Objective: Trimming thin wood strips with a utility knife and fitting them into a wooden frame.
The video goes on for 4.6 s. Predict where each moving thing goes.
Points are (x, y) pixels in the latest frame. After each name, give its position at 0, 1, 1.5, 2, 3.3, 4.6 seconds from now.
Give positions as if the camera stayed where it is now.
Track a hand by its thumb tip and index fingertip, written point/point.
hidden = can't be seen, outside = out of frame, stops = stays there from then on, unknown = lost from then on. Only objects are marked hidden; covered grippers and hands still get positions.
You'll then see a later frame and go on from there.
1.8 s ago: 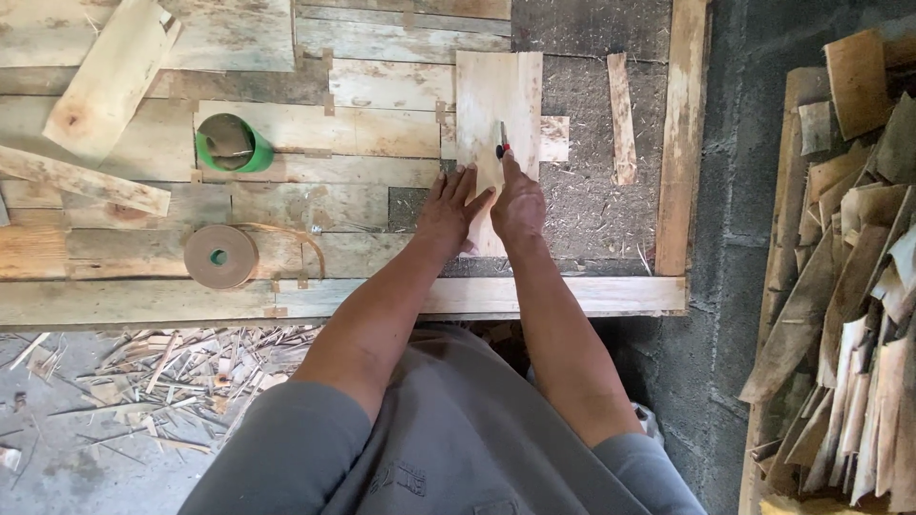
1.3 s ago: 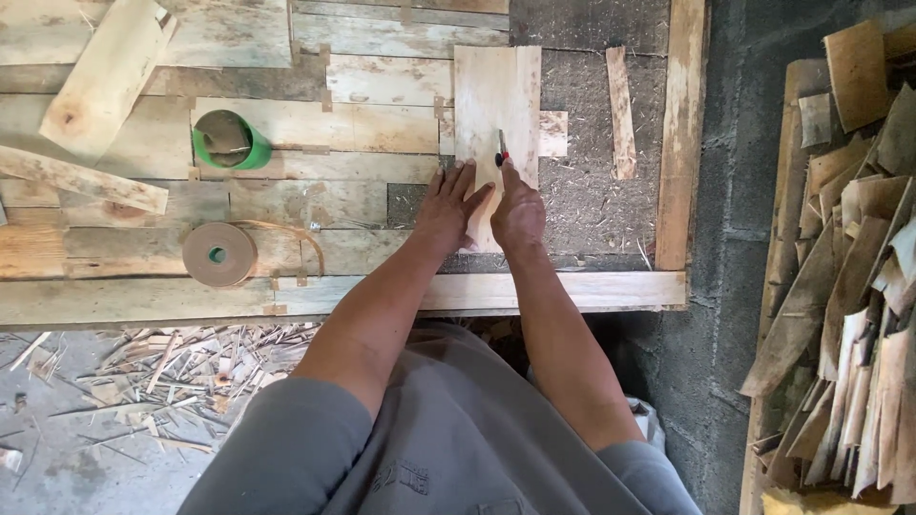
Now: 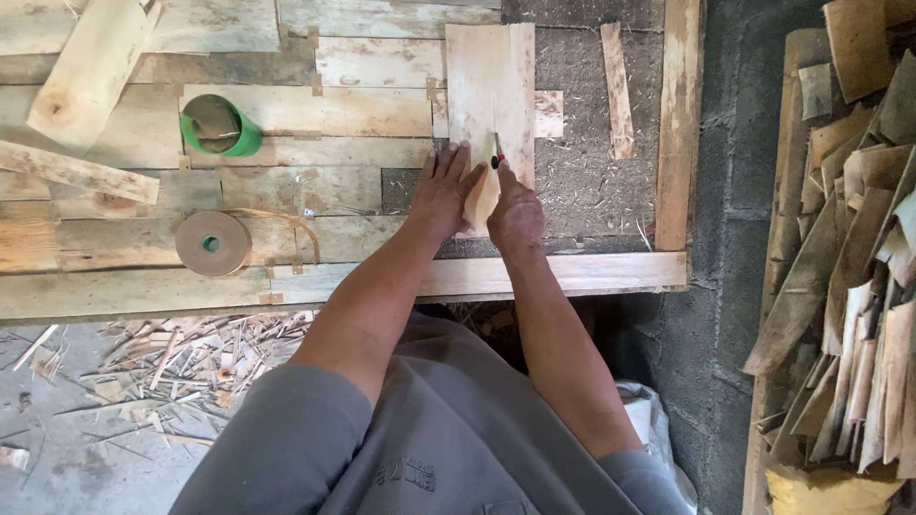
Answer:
red utility knife: (498, 159) (499, 177) (500, 193) (501, 210) (499, 255) (496, 154)
left hand: (463, 231)/(484, 163) (465, 232)/(485, 162) (467, 232)/(485, 162) (469, 233)/(485, 160) (460, 219)/(494, 164) (455, 199)/(481, 146)
right hand: (507, 210)/(507, 166) (504, 218)/(506, 181) (509, 233)/(509, 195) (510, 255)/(510, 212) (505, 296)/(504, 257) (506, 197)/(504, 156)

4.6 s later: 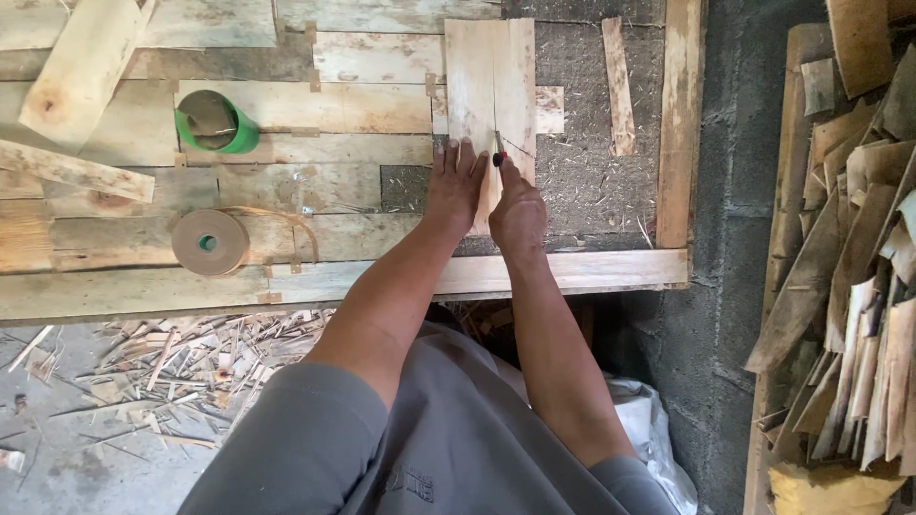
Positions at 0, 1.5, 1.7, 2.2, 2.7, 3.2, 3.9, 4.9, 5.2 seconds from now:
red utility knife: (501, 156) (550, 129) (558, 119) (664, 78) (675, 86) (603, 150) (576, 164) stops
pale wide wood strip: (477, 126) (467, 124) (468, 121) (468, 124) (467, 126) (470, 126) (463, 118) (333, 210) (328, 217)
cracked wood strip with a knot: hidden (514, 123) (520, 118) (618, 76) (635, 81) stops
left hand: (459, 201)/(484, 149) (463, 191)/(479, 150) (465, 188)/(480, 148) (464, 187)/(479, 148) (463, 188)/(479, 149) (465, 217)/(482, 151) (412, 276)/(398, 240) (294, 211)/(298, 201) (286, 222)/(286, 210)
right hand: (510, 200)/(508, 158) (537, 150)/(542, 163) (545, 142)/(551, 153) (649, 105)/(653, 110) (657, 108)/(665, 113) (591, 161)/(627, 142) (449, 216)/(500, 166) (448, 242)/(455, 223) (447, 259)/(451, 244)

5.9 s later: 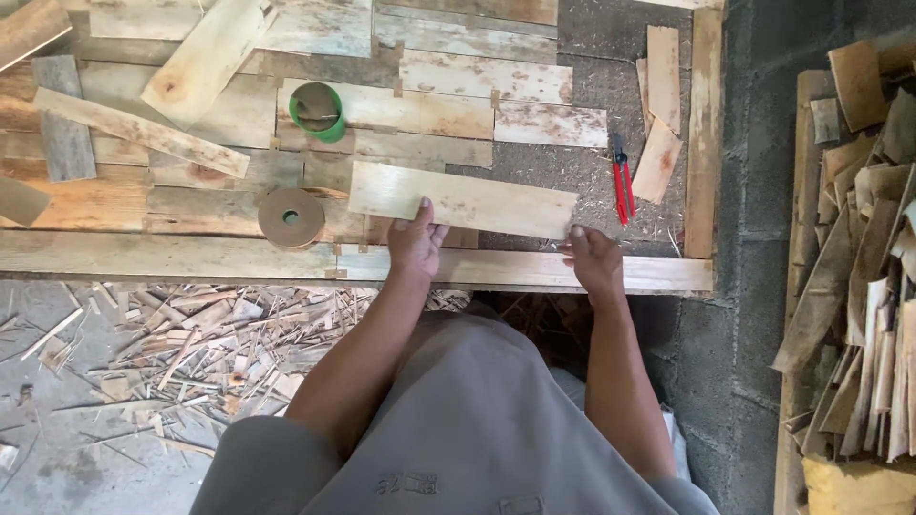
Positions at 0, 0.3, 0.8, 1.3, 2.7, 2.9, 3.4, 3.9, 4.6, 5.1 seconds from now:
red utility knife: (623, 180) (623, 180) (623, 180) (623, 180) (623, 180) (623, 180) (666, 160) stops
pale wide wood strip: (462, 200) (511, 206) (525, 223) (534, 215) (547, 186) (543, 187) stops
left hand: (429, 202)/(424, 199) (430, 193)/(428, 201) (416, 199)/(415, 200) (405, 212)/(409, 212) (447, 220)/(457, 195) (448, 221)/(456, 196) (445, 221)/(456, 195) (447, 220)/(456, 194) (449, 214)/(459, 197) (451, 217)/(459, 203)
right hand: (578, 232)/(573, 235) (592, 222)/(592, 227) (604, 225)/(603, 224) (611, 225)/(609, 219) (621, 194)/(623, 187) (618, 194)/(629, 188) (617, 190)/(640, 170) (572, 198)/(614, 170) stops

